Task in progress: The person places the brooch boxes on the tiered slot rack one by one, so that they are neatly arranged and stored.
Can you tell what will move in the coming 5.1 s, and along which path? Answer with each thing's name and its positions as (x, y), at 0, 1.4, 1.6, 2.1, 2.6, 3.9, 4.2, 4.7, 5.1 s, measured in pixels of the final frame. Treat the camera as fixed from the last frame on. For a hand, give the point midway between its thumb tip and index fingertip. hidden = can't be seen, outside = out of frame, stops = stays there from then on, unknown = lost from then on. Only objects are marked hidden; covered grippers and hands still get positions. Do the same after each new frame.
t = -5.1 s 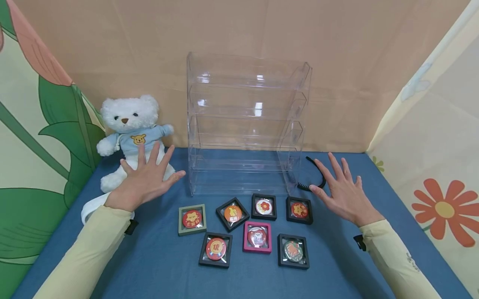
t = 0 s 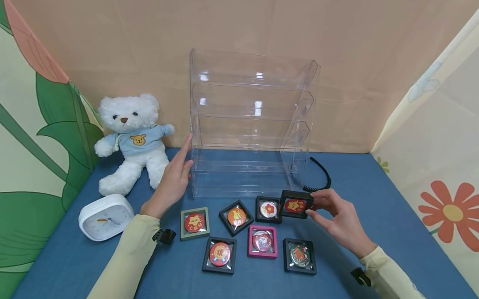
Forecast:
black box with red and gold brooch: (296, 205) (268, 173) (264, 168) (254, 158) (246, 148) (229, 127) (226, 123) (222, 121) (216, 124)
right hand: (305, 204) (279, 173) (275, 168) (265, 156) (256, 147) (238, 125) (235, 122) (231, 120) (224, 123)

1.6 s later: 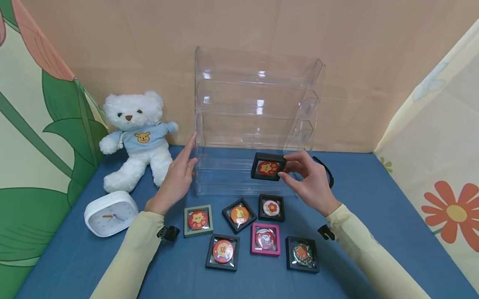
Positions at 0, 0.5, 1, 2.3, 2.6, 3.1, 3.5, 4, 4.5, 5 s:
black box with red and gold brooch: (268, 167) (259, 157) (251, 147) (233, 125) (231, 122) (227, 120) (220, 122) (214, 126) stops
right hand: (279, 167) (269, 155) (261, 146) (242, 124) (240, 121) (235, 119) (228, 122) (222, 125) (221, 126) (226, 126)

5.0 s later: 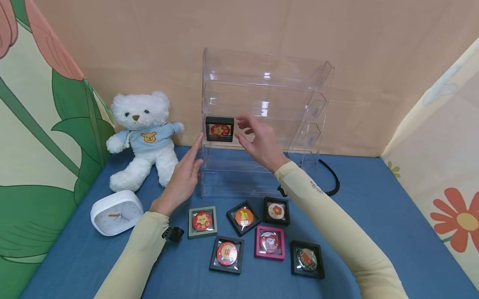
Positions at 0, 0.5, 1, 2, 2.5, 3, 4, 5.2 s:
right hand: (232, 128) (240, 136) (253, 160) (284, 195) (294, 214) (301, 229) (312, 251) (311, 260)

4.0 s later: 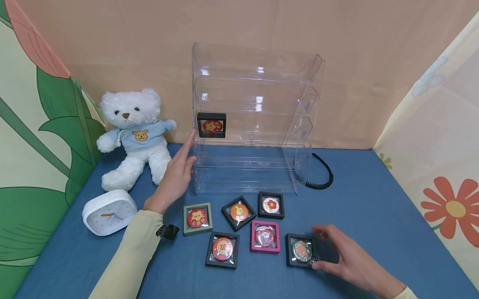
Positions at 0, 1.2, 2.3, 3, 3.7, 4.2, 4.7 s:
right hand: (306, 244) (305, 253) (303, 252) (301, 252) (306, 255) (309, 251) (314, 240)

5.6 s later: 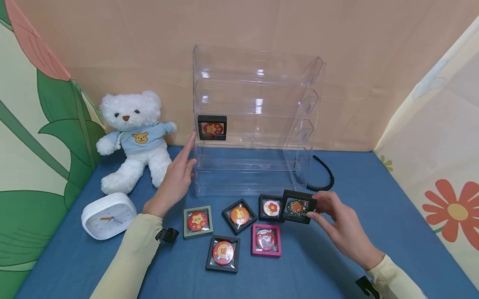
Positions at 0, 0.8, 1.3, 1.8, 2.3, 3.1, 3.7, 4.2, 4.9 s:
black box with green and orange brooch: (297, 207) (278, 177) (271, 166) (263, 153) (256, 136) (244, 122) (239, 128) stops
right hand: (307, 207) (288, 178) (280, 167) (272, 152) (264, 135) (251, 121) (247, 126) (247, 127) (261, 143)

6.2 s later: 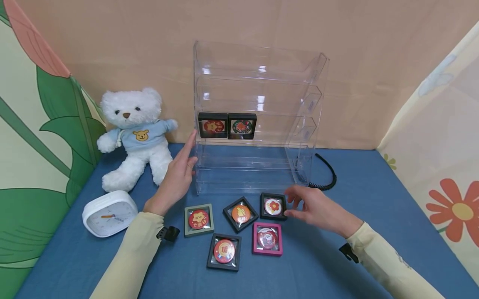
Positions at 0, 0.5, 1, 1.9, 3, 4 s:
black box with white red-flower brooch: (273, 206) (273, 206) (273, 206) (274, 208) (280, 208) (280, 178)
right hand: (281, 205) (284, 210) (280, 208) (280, 209) (286, 203) (289, 177)

